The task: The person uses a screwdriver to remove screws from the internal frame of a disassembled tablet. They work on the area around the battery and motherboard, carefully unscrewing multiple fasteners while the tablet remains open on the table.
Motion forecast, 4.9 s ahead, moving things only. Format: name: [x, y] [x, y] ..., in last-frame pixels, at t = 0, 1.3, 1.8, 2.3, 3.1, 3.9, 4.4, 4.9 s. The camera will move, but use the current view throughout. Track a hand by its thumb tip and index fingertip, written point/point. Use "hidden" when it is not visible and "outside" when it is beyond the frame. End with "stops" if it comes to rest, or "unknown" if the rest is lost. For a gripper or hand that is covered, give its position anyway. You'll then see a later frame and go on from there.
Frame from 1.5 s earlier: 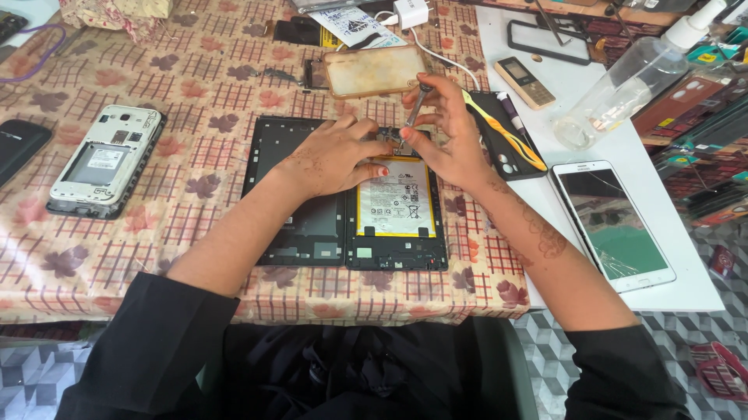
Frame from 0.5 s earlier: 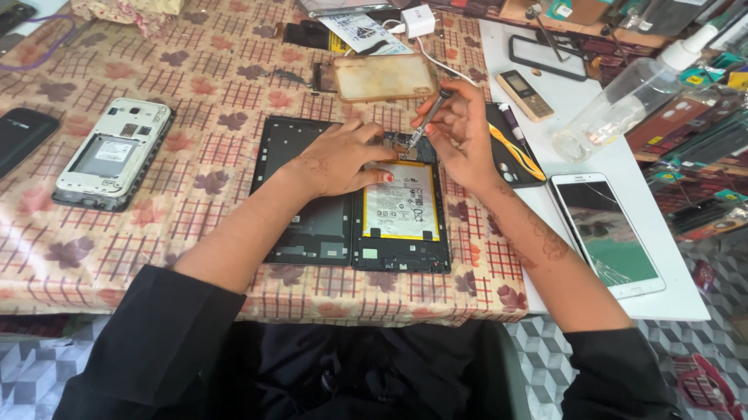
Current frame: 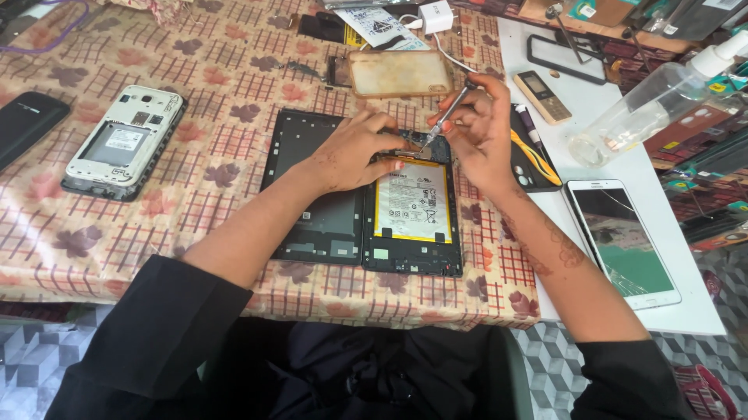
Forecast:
small silver precision screwdriver: [448, 113] [440, 109] [438, 109] [425, 111] [423, 91] stops
left hand: [399, 171]/[408, 153] [341, 130]/[348, 128] [333, 131]/[347, 132] [344, 139]/[362, 137] [342, 132]/[362, 127] [346, 138]/[366, 127] [376, 148]/[386, 133] [378, 153]/[383, 138]
right hand: [441, 124]/[470, 75] [432, 122]/[459, 89] [431, 121]/[456, 86] [415, 117]/[440, 78] [407, 103]/[436, 52] [411, 109]/[438, 61] [410, 108]/[438, 60] [422, 106]/[446, 55]

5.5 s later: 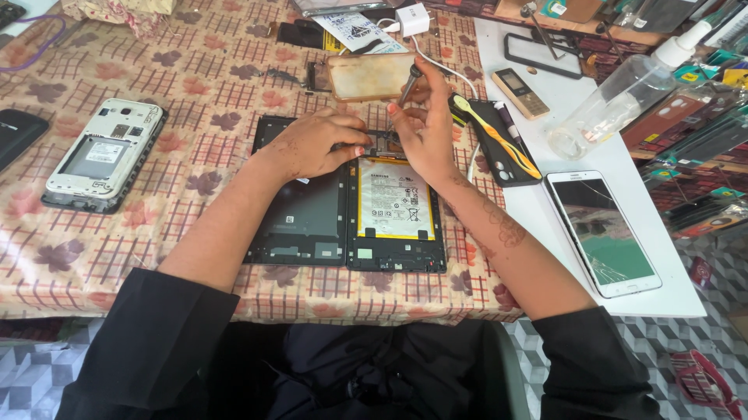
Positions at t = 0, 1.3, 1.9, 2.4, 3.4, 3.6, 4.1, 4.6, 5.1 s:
left hand: [362, 154]/[367, 144] [349, 149]/[368, 142] [366, 149]/[366, 145] [368, 149]/[367, 144] [368, 153]/[367, 145] [369, 174]/[367, 135] [370, 177]/[365, 131] stops

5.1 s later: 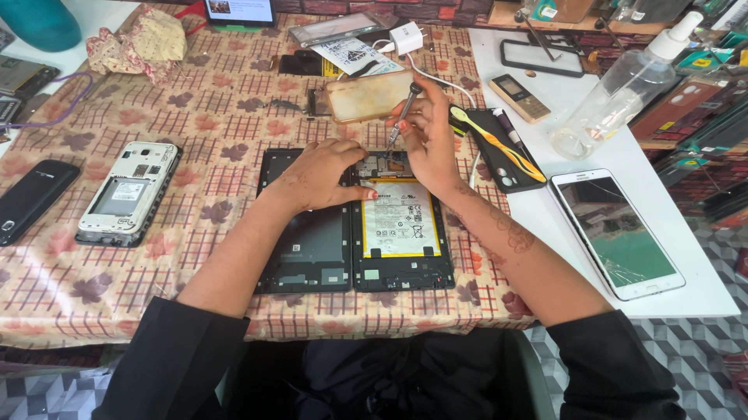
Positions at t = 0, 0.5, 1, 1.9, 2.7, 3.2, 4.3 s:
small silver precision screwdriver: [403, 115] [403, 117] [400, 119] [388, 130] [387, 131] stops
left hand: [372, 201]/[362, 155] [373, 191]/[366, 157] [366, 172]/[363, 167] [328, 164]/[340, 160] [334, 167]/[343, 161] [341, 173]/[363, 177] [337, 174]/[366, 180]
right hand: [400, 125]/[416, 76] [396, 127]/[420, 81] [394, 129]/[425, 81] [380, 138]/[397, 94] [381, 138]/[394, 93] [386, 141]/[385, 106] [380, 146]/[390, 102]

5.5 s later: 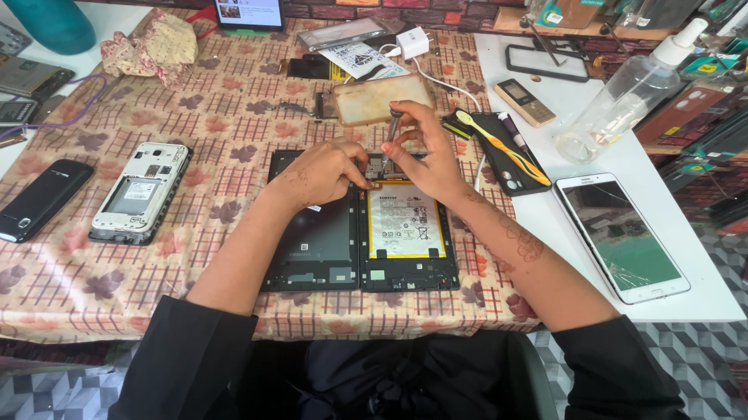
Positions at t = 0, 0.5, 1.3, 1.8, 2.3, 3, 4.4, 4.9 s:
small silver precision screwdriver: [390, 140] [390, 138] [390, 138] [391, 140] [391, 141] [397, 129] [382, 139] [367, 138]
left hand: [341, 180]/[369, 186] [340, 182]/[367, 186] [335, 154]/[353, 154] [336, 157]/[354, 159] [335, 157]/[353, 159] [367, 179]/[369, 168] [334, 167]/[340, 162] [335, 169]/[341, 165]
right hand: [385, 148]/[395, 105] [391, 144]/[400, 96] [389, 140]/[393, 99] [388, 146]/[395, 105] [385, 149]/[393, 109] [397, 135]/[416, 93] [381, 147]/[390, 111] [365, 155]/[372, 111]

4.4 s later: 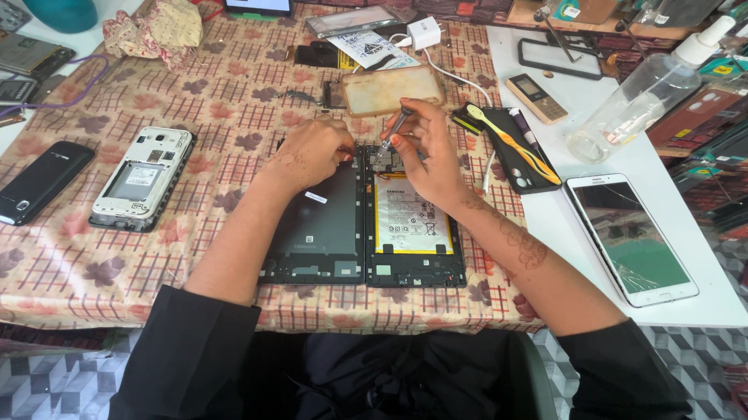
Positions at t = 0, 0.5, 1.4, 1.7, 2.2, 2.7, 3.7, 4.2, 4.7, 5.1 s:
small silver precision screwdriver: [394, 129] [378, 128] [375, 135] [381, 131] [378, 131] [378, 132] [384, 133] stops
left hand: [342, 157]/[348, 152] [343, 159]/[349, 155] [349, 164]/[355, 154] [345, 156]/[352, 151] [353, 160]/[351, 153] [350, 160]/[349, 153] [349, 168]/[362, 165] stops
right hand: [393, 138]/[404, 101] [375, 146]/[385, 100] [371, 157]/[382, 107] [374, 148]/[387, 97] [371, 153]/[384, 104] [368, 153]/[383, 104] [380, 148]/[394, 96] [376, 149]/[387, 102] [375, 151]/[390, 104] [380, 151]/[393, 99]

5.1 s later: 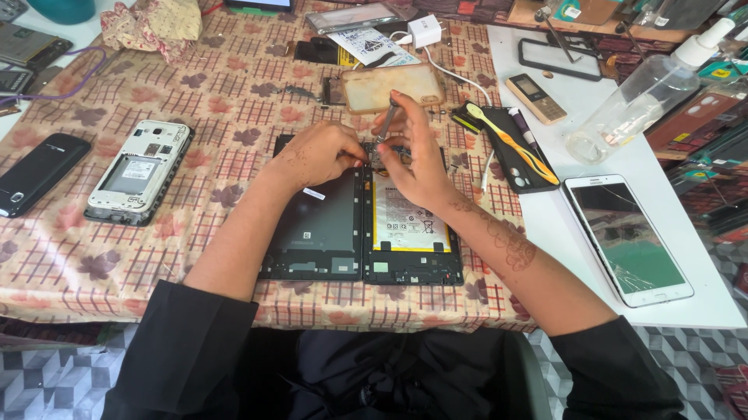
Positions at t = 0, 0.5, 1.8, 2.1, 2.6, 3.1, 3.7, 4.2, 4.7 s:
small silver precision screwdriver: [386, 126] [382, 130] [394, 124] [390, 126] [387, 127] [378, 132] [381, 134] [383, 132] [400, 120]
right hand: [381, 147]/[395, 95] [372, 149]/[389, 96] [390, 139]/[411, 88] [388, 143]/[404, 92] [383, 142]/[399, 91] [374, 151]/[385, 107] [379, 149]/[388, 100] [385, 147]/[391, 102] [393, 132]/[416, 86]

